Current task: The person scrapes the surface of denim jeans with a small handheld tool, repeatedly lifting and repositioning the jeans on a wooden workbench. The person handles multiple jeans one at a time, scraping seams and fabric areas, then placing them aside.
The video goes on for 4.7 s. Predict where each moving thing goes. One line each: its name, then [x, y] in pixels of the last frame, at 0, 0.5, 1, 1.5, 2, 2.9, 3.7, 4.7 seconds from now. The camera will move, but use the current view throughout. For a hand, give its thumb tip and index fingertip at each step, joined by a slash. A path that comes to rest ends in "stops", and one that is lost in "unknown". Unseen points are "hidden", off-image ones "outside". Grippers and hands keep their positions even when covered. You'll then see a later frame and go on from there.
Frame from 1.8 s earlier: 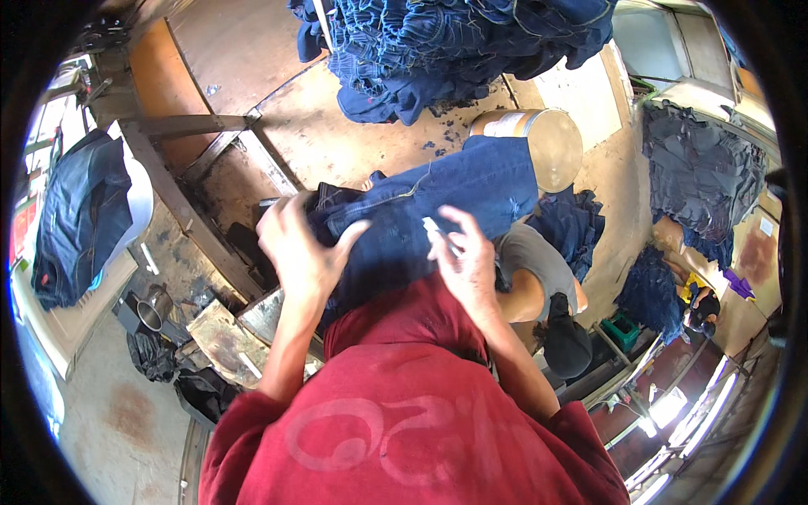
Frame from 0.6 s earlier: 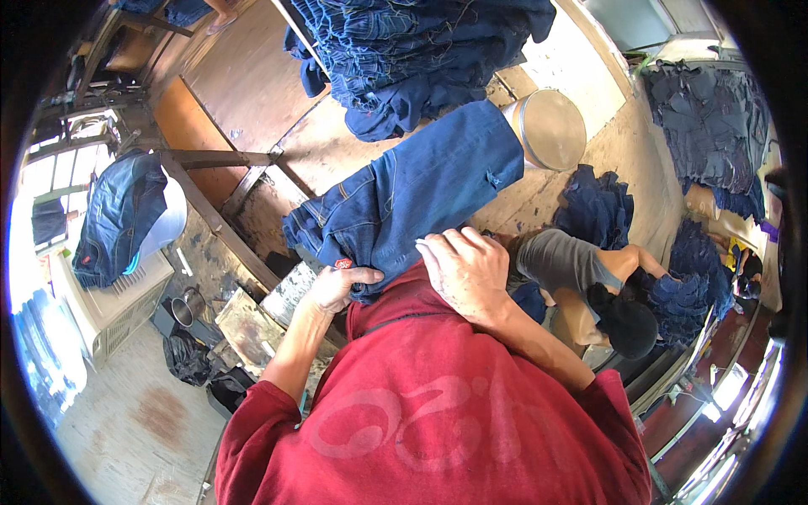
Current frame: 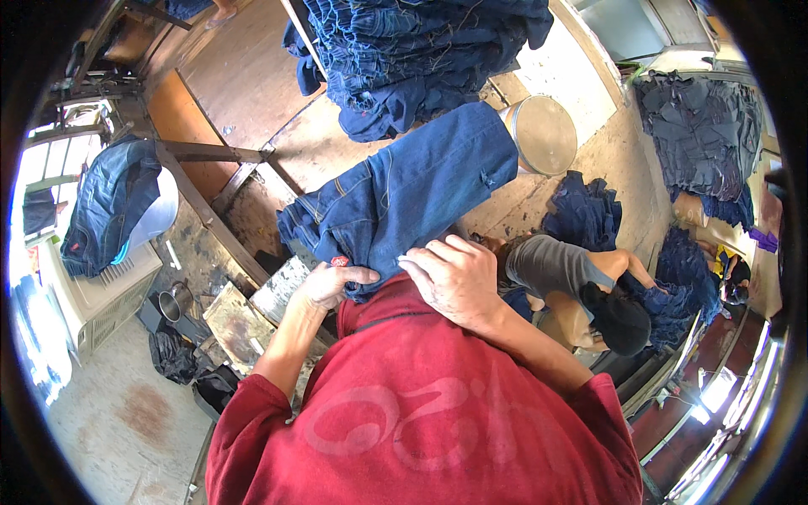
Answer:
blue denim jeans: [399, 199] [396, 200] [394, 201] [392, 201] [391, 202] [407, 200] [480, 127] [393, 210]
small handheld scraping tool: [405, 260] [404, 242] [400, 249] [394, 252] [393, 251] [540, 134] [586, 139] [454, 235]
right hand: [411, 258]/[417, 255] [406, 242]/[412, 240] [410, 246]/[408, 240] [403, 250]/[400, 242] [401, 250]/[396, 242] [518, 120]/[519, 126] [567, 121]/[568, 134] [457, 237]/[454, 237]

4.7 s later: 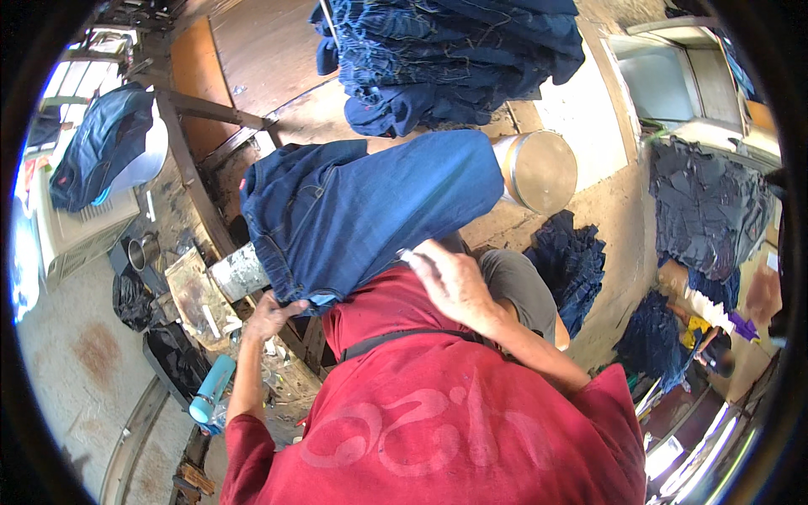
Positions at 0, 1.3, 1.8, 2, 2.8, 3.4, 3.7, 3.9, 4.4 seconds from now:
blue denim jeans: [366, 212] [366, 203] [370, 201] [370, 199] [370, 201] [370, 201] [363, 187] [362, 197] [366, 204]
small handheld scraping tool: [410, 256] [371, 225] [375, 223] [372, 211] [375, 212] [383, 215] [404, 201] [380, 222] [425, 215]
left hand: [306, 304]/[303, 286] [385, 125]/[366, 138] [383, 125]/[366, 139] [383, 125]/[365, 139] [382, 126]/[366, 141] [385, 131]/[365, 139] [351, 208]/[338, 194] [346, 232]/[341, 220] [385, 229]/[376, 221]
right hand: [412, 259]/[411, 258] [372, 230]/[369, 220] [376, 231]/[371, 217] [373, 220]/[370, 212] [376, 220]/[376, 220] [384, 219]/[387, 213] [384, 208]/[401, 196] [373, 209]/[383, 203] [399, 208]/[405, 213]

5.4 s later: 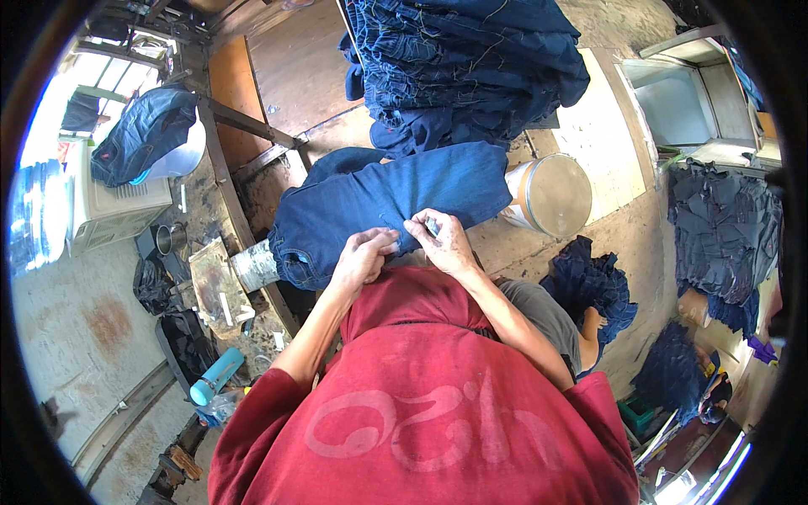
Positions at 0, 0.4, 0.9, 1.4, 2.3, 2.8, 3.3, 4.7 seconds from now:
blue denim jeans: [381, 208] [381, 207] [384, 204] [397, 188] [397, 180] [384, 192] [381, 194] [384, 203]
small handheld scraping tool: [431, 226] [429, 231] [422, 233] [372, 217] [385, 203] [401, 231] [398, 220] [511, 206]
left hand: [389, 234]/[390, 242] [389, 235]/[388, 247] [384, 235]/[387, 244] [357, 221]/[359, 232] [343, 211]/[354, 217] [363, 259]/[363, 208] [371, 263]/[368, 208] [259, 223]/[249, 235]
right hand: [405, 223]/[412, 226] [406, 227]/[413, 228] [402, 237]/[409, 231] [366, 228]/[370, 223] [374, 209]/[387, 205] [402, 225]/[411, 226] [397, 214]/[408, 220] [501, 189]/[488, 204]

